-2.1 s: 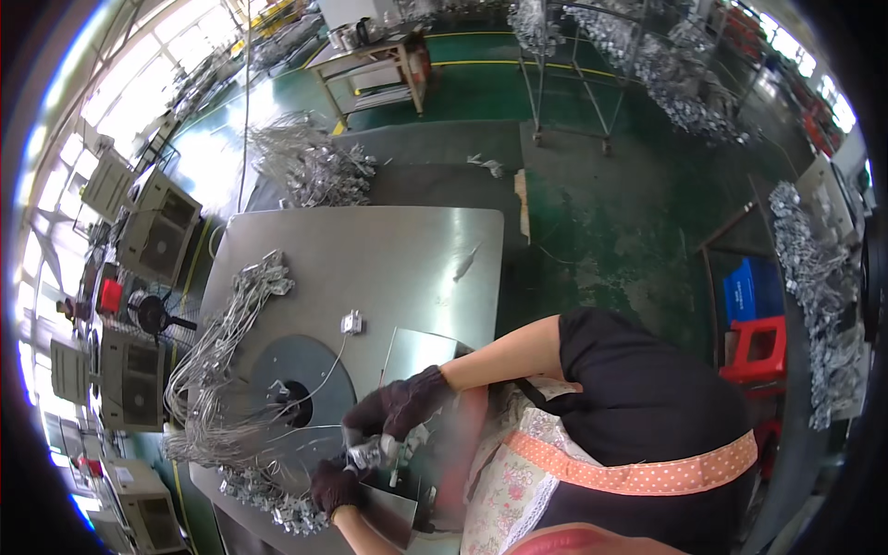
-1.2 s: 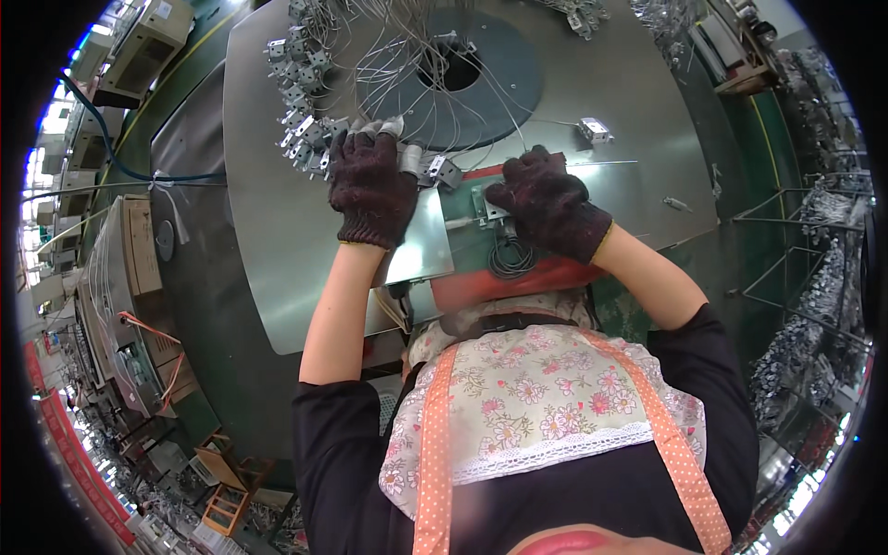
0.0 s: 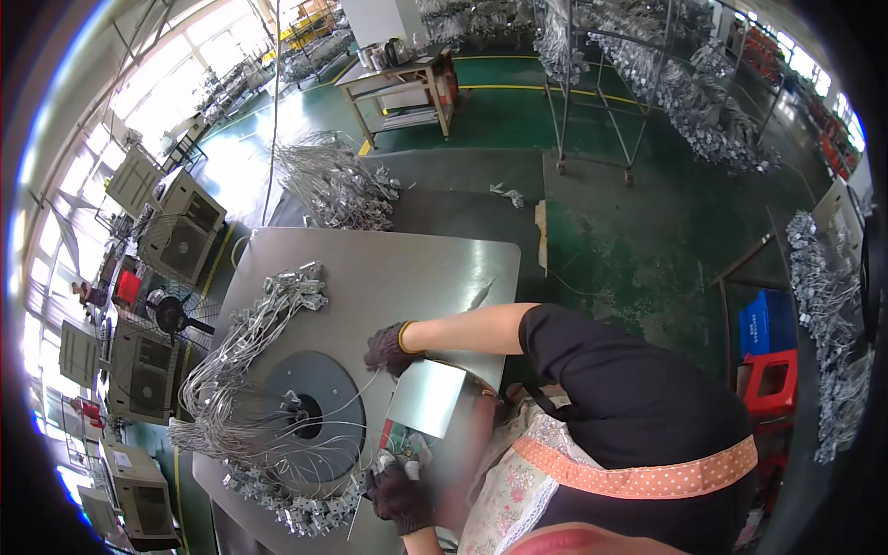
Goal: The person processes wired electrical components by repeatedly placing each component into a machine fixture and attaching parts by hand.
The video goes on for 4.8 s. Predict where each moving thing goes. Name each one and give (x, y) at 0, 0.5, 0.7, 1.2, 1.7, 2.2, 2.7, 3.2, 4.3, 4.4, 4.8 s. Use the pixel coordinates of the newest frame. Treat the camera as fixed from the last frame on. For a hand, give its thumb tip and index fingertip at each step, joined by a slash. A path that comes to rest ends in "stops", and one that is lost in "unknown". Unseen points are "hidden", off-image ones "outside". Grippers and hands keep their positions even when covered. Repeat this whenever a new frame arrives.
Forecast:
metal thermostat with wire: (379, 358) (380, 357) (386, 408) (423, 459) (399, 447) (376, 434) (380, 410) (407, 435) (416, 454) (415, 454) (405, 459)
left hand: (415, 461)/(388, 458) (415, 463)/(386, 453) (423, 473)/(396, 471) (428, 461)/(401, 443) (424, 461)/(397, 448) (427, 456)/(406, 441) (420, 455)/(399, 454) (377, 450)/(369, 444) (348, 483)/(329, 480) (348, 483)/(328, 480) (393, 479)/(369, 475)
right hand: (395, 377)/(367, 368) (396, 361)/(377, 359) (391, 412)/(382, 409) (410, 441)/(395, 458) (379, 437)/(368, 449) (376, 429)/(348, 431) (386, 410)/(369, 421) (418, 448)/(390, 434) (428, 445)/(407, 453) (428, 445)/(407, 452) (415, 465)/(401, 454)

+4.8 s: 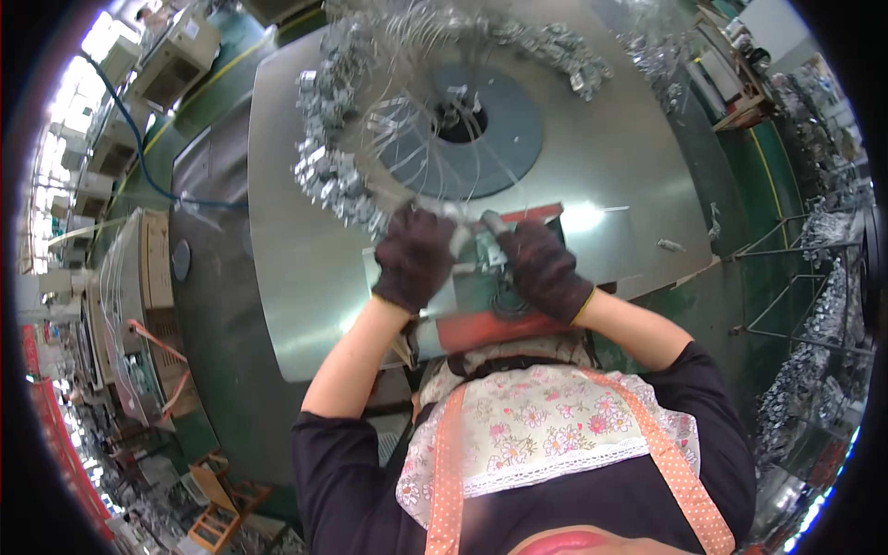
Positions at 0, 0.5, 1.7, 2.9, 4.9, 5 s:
metal thermostat with wire: hidden hidden hidden (672, 204) (583, 195) (593, 205)
bundle of wired metal thermostats: (558, 51) (558, 51) (610, 148) (597, 107) stops
left hand: (467, 251)/(454, 223) (502, 270)/(503, 248) (508, 264)/(500, 242) (507, 266)/(500, 246) (508, 268)/(495, 241) (514, 263)/(506, 239)
right hand: (501, 265)/(502, 244) (526, 230)/(496, 178) (518, 41)/(521, 29) (672, 224)/(671, 198) (594, 221)/(565, 169) (603, 225)/(578, 175)

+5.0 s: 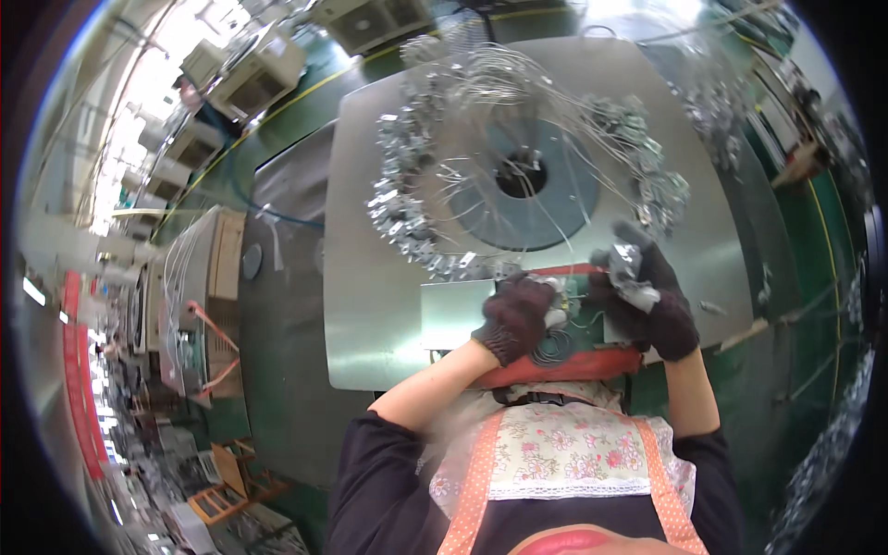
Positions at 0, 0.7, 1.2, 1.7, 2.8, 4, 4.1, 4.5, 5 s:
metal thermostat with wire: (624, 262) (558, 294) (543, 304) (535, 303) hidden hidden hidden hidden hidden
metal thermostat with wire: hidden hidden hidden hidden (665, 220) (625, 268) (630, 270) (628, 271) (647, 270)
bundle of wired metal thermostats: (397, 208) (397, 208) (370, 198) (387, 196) stops
left hand: (556, 312)/(551, 288) (518, 249)/(516, 234) (438, 220)/(437, 214) (511, 296)/(513, 275) (554, 318)/(542, 284) (549, 317)/(544, 285) (548, 318)/(544, 285) (549, 314)/(544, 280) (548, 312)/(547, 297)
right hand: (630, 282)/(613, 233) (570, 306)/(562, 276) (560, 313)/(547, 299) (540, 324)/(540, 266) (660, 236)/(663, 205) (648, 268)/(620, 236) (651, 281)/(624, 236) (634, 289)/(618, 242) (648, 278)/(635, 249)

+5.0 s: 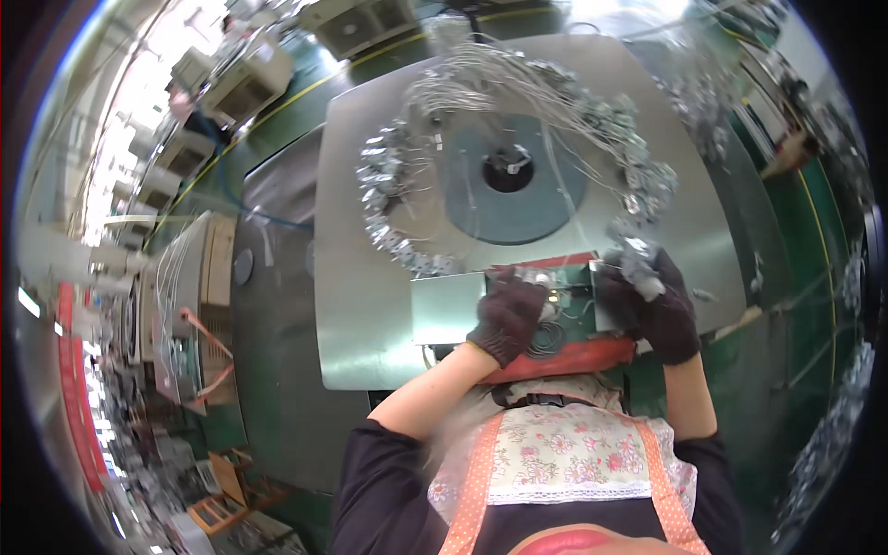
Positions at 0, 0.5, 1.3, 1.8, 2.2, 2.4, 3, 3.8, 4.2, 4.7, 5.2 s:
metal thermostat with wire: (637, 258) (598, 270) (532, 294) hidden hidden hidden hidden hidden hidden hidden hidden
metal thermostat with wire: hidden hidden hidden hidden (651, 215) (695, 239) (676, 305) (612, 260) (627, 257) (645, 257) (547, 295)
left hand: (540, 306)/(538, 291) (547, 304)/(537, 271) (504, 271)/(495, 253) (546, 313)/(538, 282) (542, 307)/(537, 286) (541, 302)/(540, 298) (545, 300)/(543, 296) (543, 308)/(536, 275) (539, 310)/(541, 295) (541, 297)/(540, 288) (488, 252)/(482, 235)
right hand: (637, 266)/(623, 238) (607, 284)/(586, 247) (545, 306)/(532, 264) (616, 246)/(601, 219) (669, 230)/(656, 208) (690, 260)/(682, 231) (695, 315)/(668, 273) (622, 276)/(600, 229) (644, 275)/(619, 239) (662, 258)/(621, 243) (566, 301)/(548, 281)

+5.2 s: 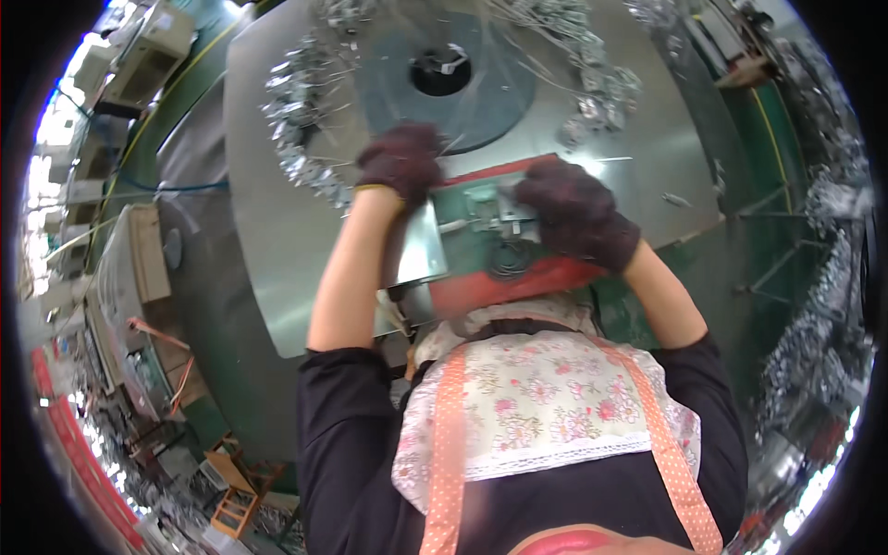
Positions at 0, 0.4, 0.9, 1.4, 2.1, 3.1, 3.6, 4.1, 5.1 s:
metal thermostat with wire: (515, 212) (496, 218) hidden hidden hidden hidden hidden (517, 198) (438, 178)
metal thermostat with wire: hidden hidden hidden (602, 128) (648, 190) (583, 169) (647, 160) (605, 175) hidden
left hand: (437, 167)/(427, 149) (402, 163)/(394, 141) (500, 228)/(497, 206) (504, 222)/(506, 216) (505, 218)/(504, 212) (504, 227)/(496, 194) (507, 216)/(505, 206) (515, 206)/(509, 183) (495, 234)/(498, 207)
right hand: (537, 217)/(515, 195) (513, 223)/(503, 210) (504, 249)/(492, 175) (612, 141)/(607, 118) (643, 203)/(629, 164) (635, 189)/(566, 131) (650, 163)/(614, 138) (569, 213)/(562, 167) (502, 235)/(488, 170)

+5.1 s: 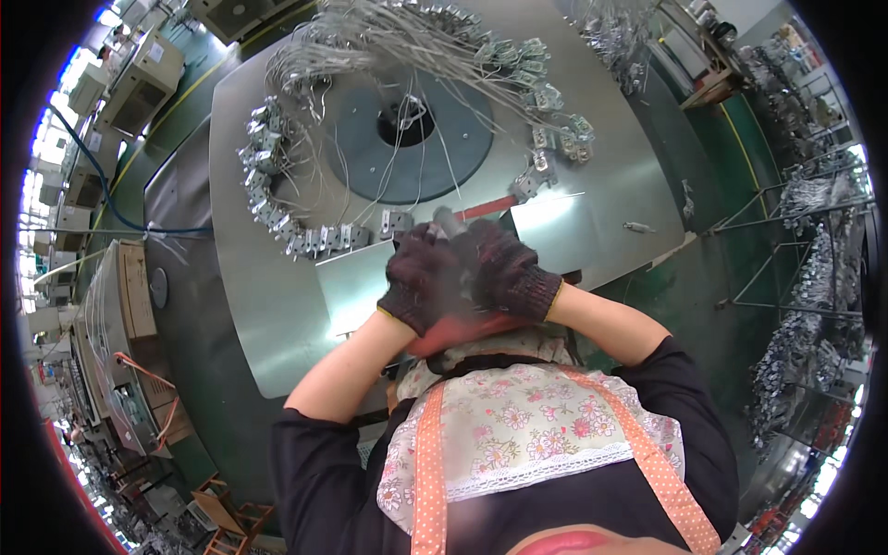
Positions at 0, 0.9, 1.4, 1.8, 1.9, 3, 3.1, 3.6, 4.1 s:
metal thermostat with wire: hidden (548, 148) (557, 207) (523, 206) (522, 206) (511, 210) (511, 209) (513, 210) (573, 188)
left hand: (458, 274)/(459, 248) (463, 263)/(457, 241) (472, 268)/(458, 239) (466, 267)/(461, 236) (465, 267)/(463, 236) (467, 271)/(459, 232) (468, 271)/(458, 231) (468, 260)/(460, 232) (479, 272)/(466, 239)
right hand: (465, 275)/(446, 213) (561, 180)/(552, 154) (553, 217)/(534, 191) (531, 193)/(495, 177) (531, 195)/(493, 178) (524, 235)/(492, 178) (524, 237)/(493, 177) (520, 234)/(495, 178) (577, 195)/(535, 186)

